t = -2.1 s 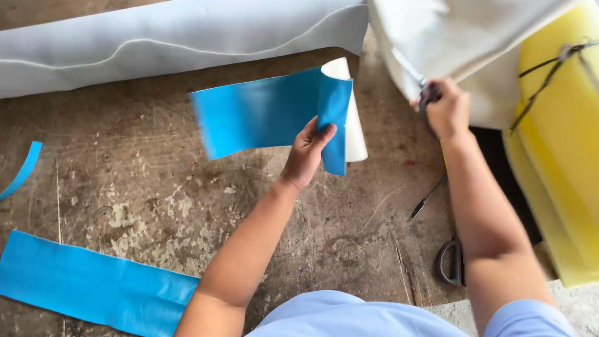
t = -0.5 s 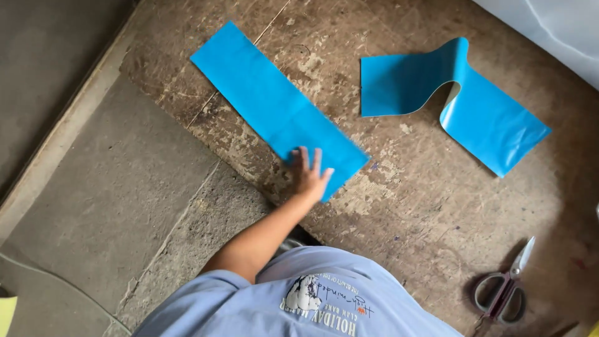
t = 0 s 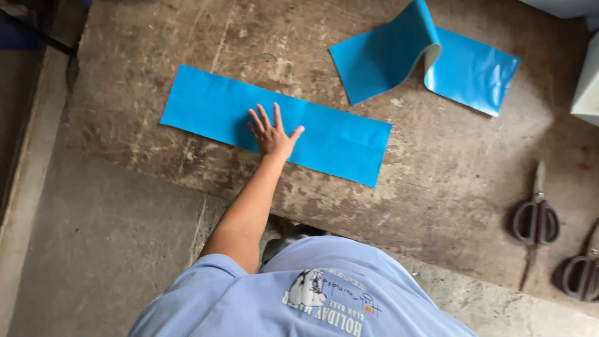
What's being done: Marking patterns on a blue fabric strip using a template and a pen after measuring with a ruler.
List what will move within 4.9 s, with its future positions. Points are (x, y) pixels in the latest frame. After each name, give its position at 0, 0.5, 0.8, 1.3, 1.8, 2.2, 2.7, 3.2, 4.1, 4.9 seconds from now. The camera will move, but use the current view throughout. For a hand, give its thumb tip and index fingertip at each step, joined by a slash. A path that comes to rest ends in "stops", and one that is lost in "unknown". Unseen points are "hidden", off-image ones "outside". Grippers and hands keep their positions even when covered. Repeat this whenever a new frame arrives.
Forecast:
flat blue fabric strip: (276, 126) (294, 154) (291, 145) stops
long yellow ruler: hidden (417, 39) (294, 177) (307, 179) (284, 156) (298, 146) (264, 139) (159, 65) (159, 65) (307, 154)
black and silver pen: hidden hidden (354, 227) (357, 206) (384, 207) (400, 212) (385, 163) (191, 72) (181, 71) (361, 180)
left hand: (304, 131)/(278, 106) (277, 140)/(265, 121) (203, 125)/(185, 117) (233, 124)/(208, 108) (236, 124)/(209, 107) (238, 125)/(210, 108) (238, 127)/(210, 110) (236, 126)/(209, 110) (239, 127)/(211, 111) (246, 125)/(219, 108)

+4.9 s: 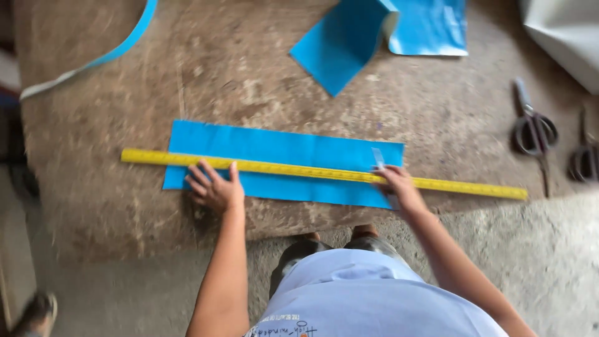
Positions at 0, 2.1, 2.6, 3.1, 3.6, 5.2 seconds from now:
flat blue fabric strip: (284, 164) (284, 164) (284, 164) (284, 164) (284, 164) (331, 177)
long yellow ruler: (323, 173) (441, 109) stops
black and silver pen: (384, 173) hidden outside outside outside hidden
left hand: (234, 165)/(201, 162) (384, 168)/(353, 169) (376, 168)/(347, 171) (375, 168)/(348, 168) outside (397, 218)/(377, 210)
right hand: (378, 187)/(373, 173) outside outside outside outside (566, 71)/(550, 80)

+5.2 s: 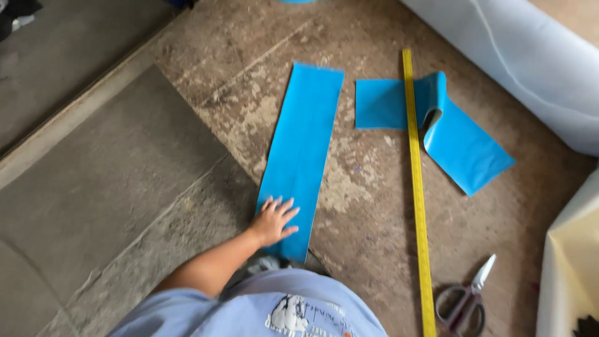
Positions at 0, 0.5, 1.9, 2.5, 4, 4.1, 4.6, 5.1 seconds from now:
flat blue fabric strip: (299, 161) (282, 140) (271, 143) (282, 130) stops
black and silver pen: hidden (325, 169) (326, 130) (328, 109) (323, 118) stops
black trapezoid template: hidden (309, 162) (294, 144) (309, 107) (310, 101) stops
left hand: (299, 225)/(296, 209) (277, 183)/(288, 167) (280, 105)/(285, 98) (289, 92)/(294, 86) (287, 105)/(297, 89) stops
right hand: (552, 305)/(535, 304) (315, 162)/(333, 174) (294, 141)/(319, 120) (306, 119)/(321, 95) (308, 113)/(322, 99) stops

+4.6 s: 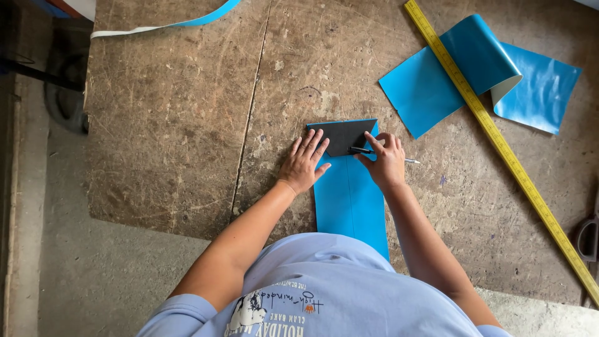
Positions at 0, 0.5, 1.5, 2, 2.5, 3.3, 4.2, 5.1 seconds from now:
black and silver pen: (384, 155) (385, 154) (392, 158) (391, 151) (352, 172) (330, 150) (357, 167) (395, 135)
left hand: (331, 165)/(329, 139) (331, 165)/(330, 139) (338, 139)/(335, 144) (356, 119)/(346, 124) (326, 132)/(349, 120) (325, 130)/(346, 120) (340, 138)/(336, 125) (347, 123)/(338, 123)
right hand: (358, 156)/(366, 133) (358, 156)/(366, 133) (361, 157)/(369, 133) (369, 150)/(379, 131) (331, 160)/(329, 155) (319, 143)/(314, 137) (347, 159)/(341, 158) (386, 127)/(381, 124)

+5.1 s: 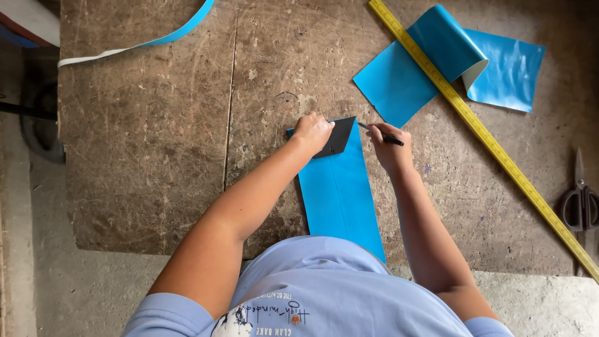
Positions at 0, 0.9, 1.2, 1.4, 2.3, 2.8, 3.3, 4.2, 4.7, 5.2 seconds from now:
flat blue fabric strip: (337, 197) (337, 197) (337, 197) (337, 197) (347, 204) (335, 204) (352, 209) stops
black and silver pen: (382, 135) (401, 157) (346, 125) (371, 146) (367, 137) (389, 162) (381, 206) (398, 208) (400, 187) (401, 186)
black trapezoid template: (335, 137) (331, 133) (322, 136) (346, 142) (343, 153) (345, 162) (343, 179) (352, 189) (352, 169) (354, 167)
left hand: (334, 127)/(325, 128) (23, 43)/(11, 53) (144, 77)/(150, 80) (293, 156)/(290, 148) (337, 249)/(342, 229) (359, 259)/(376, 234) (330, 204)/(337, 183) (318, 200)/(319, 199) (318, 180)/(320, 179) (319, 178)/(321, 176)
right hand: (372, 128)/(367, 125) (380, 158)/(381, 151) (332, 155)/(340, 129) (340, 151)/(364, 147) (353, 170)/(354, 145) (373, 176)/(379, 165) (367, 210)/(371, 211) (375, 208)/(383, 212) (377, 187)/(385, 191) (378, 185)/(385, 190)

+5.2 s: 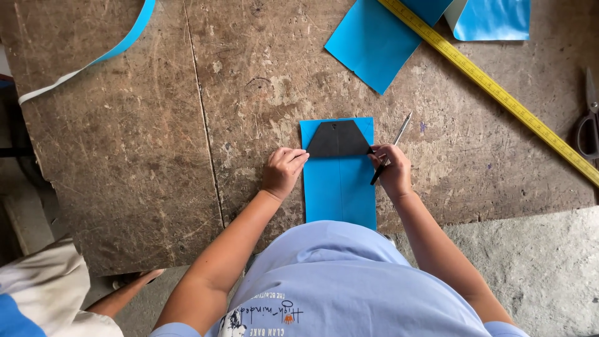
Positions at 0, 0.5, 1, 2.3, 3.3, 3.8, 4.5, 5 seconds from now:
black and silver pen: (391, 149) (390, 148) (391, 147) (412, 143) (405, 151) (317, 125) (346, 127) (381, 191)
black trapezoid template: (338, 139) (337, 137) (338, 138) (338, 136) (334, 136) (332, 136) (328, 138) (346, 188)
left hand: (305, 158)/(307, 156) (304, 156)/(307, 154) (305, 156)/(307, 154) (352, 167)/(349, 148) (353, 165)/(353, 147) (347, 159)/(346, 161) (314, 130)/(314, 129) (310, 129)/(308, 128)
right hand: (367, 153)/(375, 157) (368, 151)/(374, 155) (368, 151)/(375, 155) (401, 133)/(394, 126) (389, 141)/(385, 149) (307, 133)/(309, 136) (334, 153)/(339, 131) (359, 214)/(371, 194)

